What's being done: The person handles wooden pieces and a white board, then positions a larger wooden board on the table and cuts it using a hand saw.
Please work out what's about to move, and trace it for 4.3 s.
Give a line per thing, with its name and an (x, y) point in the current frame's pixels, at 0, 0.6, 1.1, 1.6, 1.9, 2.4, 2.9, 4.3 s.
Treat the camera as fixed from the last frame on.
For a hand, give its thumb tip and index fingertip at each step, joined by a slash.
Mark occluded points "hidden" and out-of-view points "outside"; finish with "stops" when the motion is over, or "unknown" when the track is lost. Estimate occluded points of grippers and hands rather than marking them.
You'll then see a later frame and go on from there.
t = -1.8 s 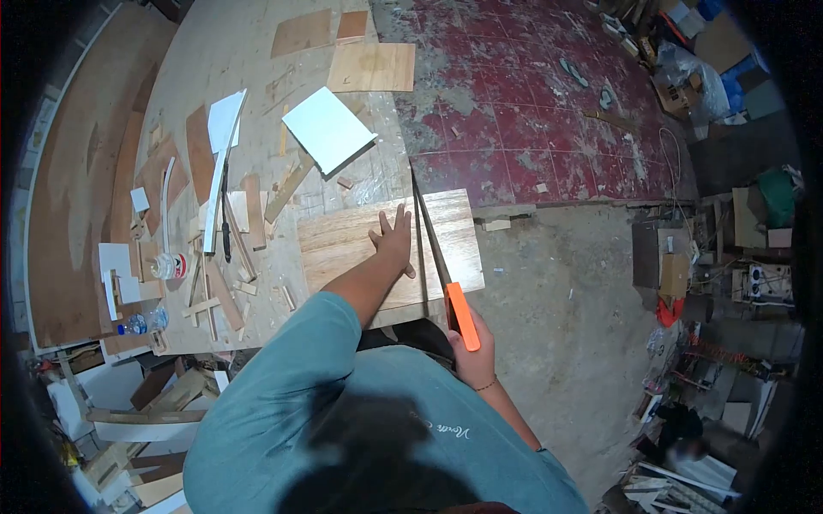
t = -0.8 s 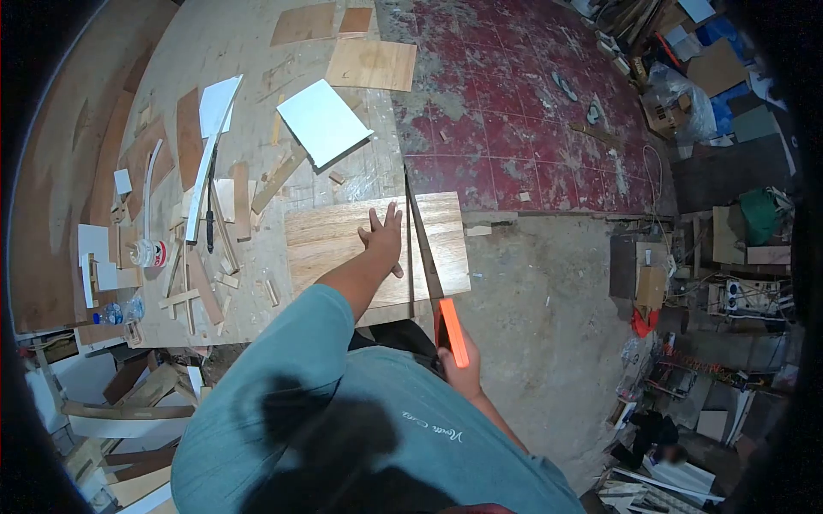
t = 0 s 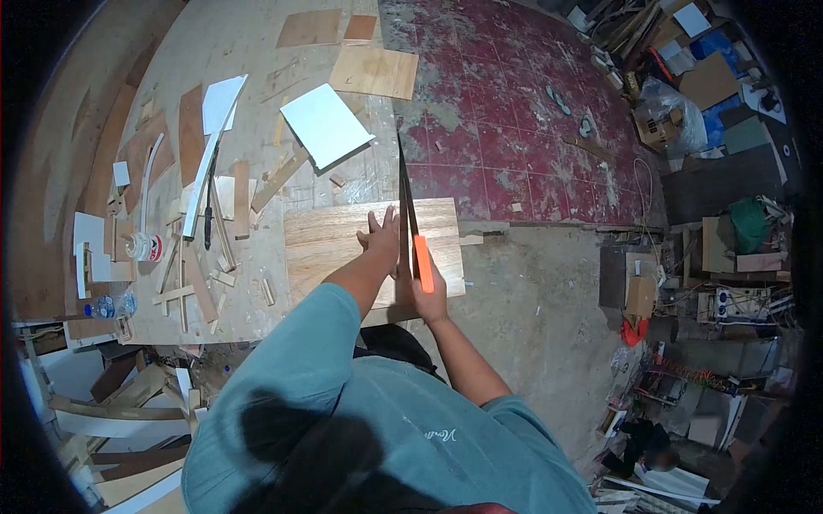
hand saw with orange handle: (413, 225) (470, 284) (453, 288) (447, 289) (438, 279) (427, 277) (429, 278) (435, 274)
left hand: (391, 276)/(397, 217) (397, 278)/(396, 219) (401, 253)/(396, 220) (404, 233)/(396, 208) (405, 222)/(400, 201) (401, 224)/(401, 203) (401, 224)/(402, 204) (396, 262)/(405, 211)
right hand: (417, 281)/(425, 250) (461, 362)/(472, 343) (449, 362)/(465, 338) (446, 361)/(462, 333) (440, 355)/(454, 324) (427, 353)/(446, 315) (430, 348)/(448, 314) (441, 347)/(454, 304)

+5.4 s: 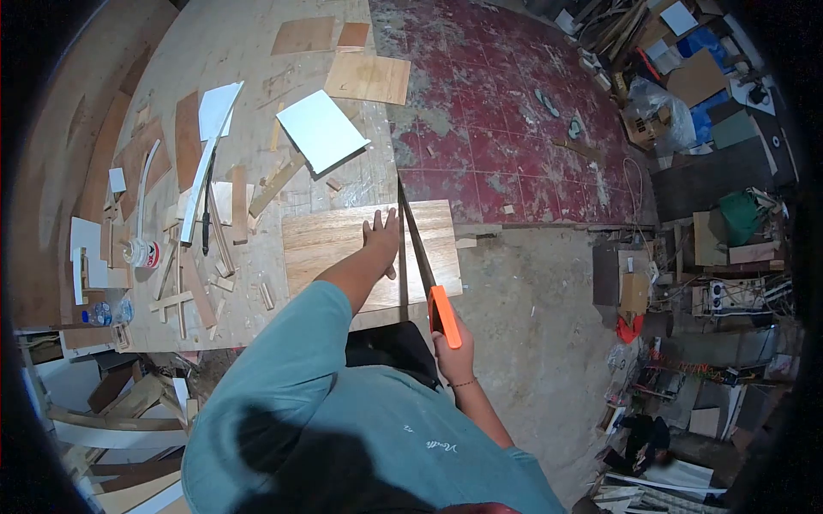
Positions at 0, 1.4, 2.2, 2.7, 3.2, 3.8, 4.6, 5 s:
hand saw with orange handle: (426, 270) (430, 280) (405, 213) (407, 212) (409, 211) (427, 263) (409, 190) (424, 240)
left hand: (388, 277)/(394, 217) (389, 275)/(395, 215) (390, 253)/(384, 220) (396, 248)/(393, 222) (392, 247)/(394, 221) (396, 244)/(391, 221) (394, 232)/(392, 210) (397, 236)/(392, 214)
right hand: (436, 335)/(446, 302) (444, 357)/(451, 322) (414, 270)/(419, 238) (413, 270)/(420, 241) (416, 261)/(422, 231) (445, 333)/(446, 303) (416, 233)/(418, 211) (442, 302)/(440, 276)

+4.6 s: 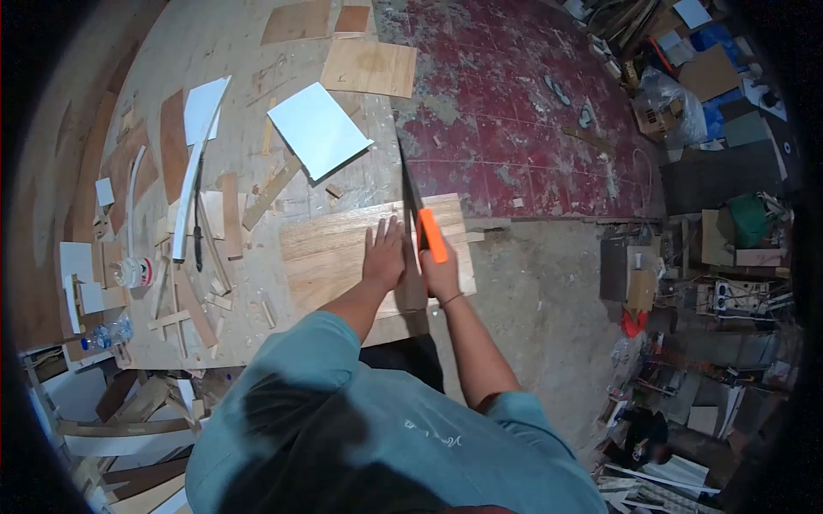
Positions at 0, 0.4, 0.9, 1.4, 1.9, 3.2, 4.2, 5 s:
hand saw with orange handle: (419, 203) (437, 266) (439, 296) (443, 298) (442, 300) (415, 220) (442, 293) (412, 214)
left hand: (402, 245)/(399, 220) (405, 250)/(399, 225) (403, 257)/(398, 227) (367, 262)/(344, 206) (328, 257)/(306, 231) (377, 259)/(358, 222) (387, 281)/(388, 219) (383, 263)/(387, 205)
right hand: (427, 251)/(429, 226) (456, 335)/(454, 305) (460, 376)/(461, 343) (463, 378)/(461, 350) (461, 378)/(461, 347) (422, 275)/(426, 244) (459, 366)/(456, 343) (416, 253)/(419, 228)

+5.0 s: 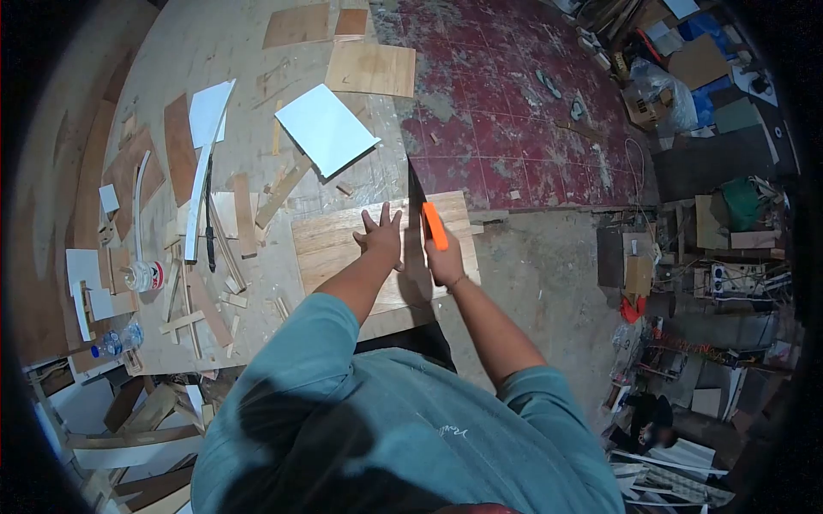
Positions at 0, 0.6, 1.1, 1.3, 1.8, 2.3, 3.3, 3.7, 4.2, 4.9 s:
hand saw with orange handle: (423, 206) (454, 277) (429, 211) (458, 276) (445, 245) (448, 277) (449, 294) (452, 291) (459, 280) (431, 234)
large wooden board: (386, 254) (385, 255) (385, 259) (385, 260) (391, 239) (388, 259) (390, 275) stops
left hand: (394, 254)/(397, 199) (400, 271)/(399, 211) (400, 272)/(398, 213) (399, 273)/(397, 215) (394, 266)/(389, 206) (390, 288)/(383, 228) (390, 249)/(374, 219) stops
right hand: (428, 242)/(429, 219) (474, 340)/(470, 314) (439, 245)/(437, 234) (479, 325)/(474, 308) (454, 299)/(458, 270) (461, 336)/(461, 313) (460, 356)/(460, 339) (466, 350)/(468, 324) (481, 332)/(479, 311) (440, 279)/(440, 258)

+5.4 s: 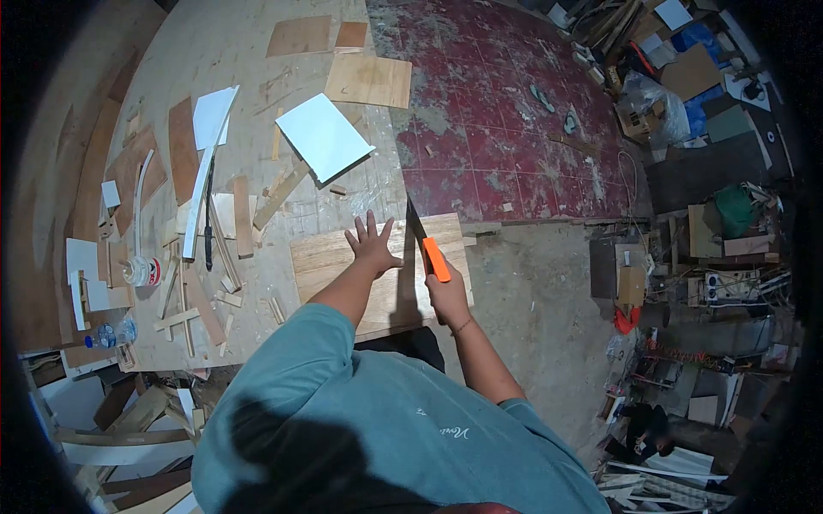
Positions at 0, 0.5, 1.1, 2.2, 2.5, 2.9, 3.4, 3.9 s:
hand saw with orange handle: (422, 238) (449, 282) (419, 236) (424, 239) (426, 246) (423, 245) (444, 277) (425, 245)
right hand: (431, 282)/(433, 255) (477, 333)/(473, 322) (428, 271)/(427, 249) (434, 252)/(429, 252) (437, 281)/(433, 276) (430, 273)/(430, 259) (460, 295)/(455, 296) (424, 246)/(422, 250)

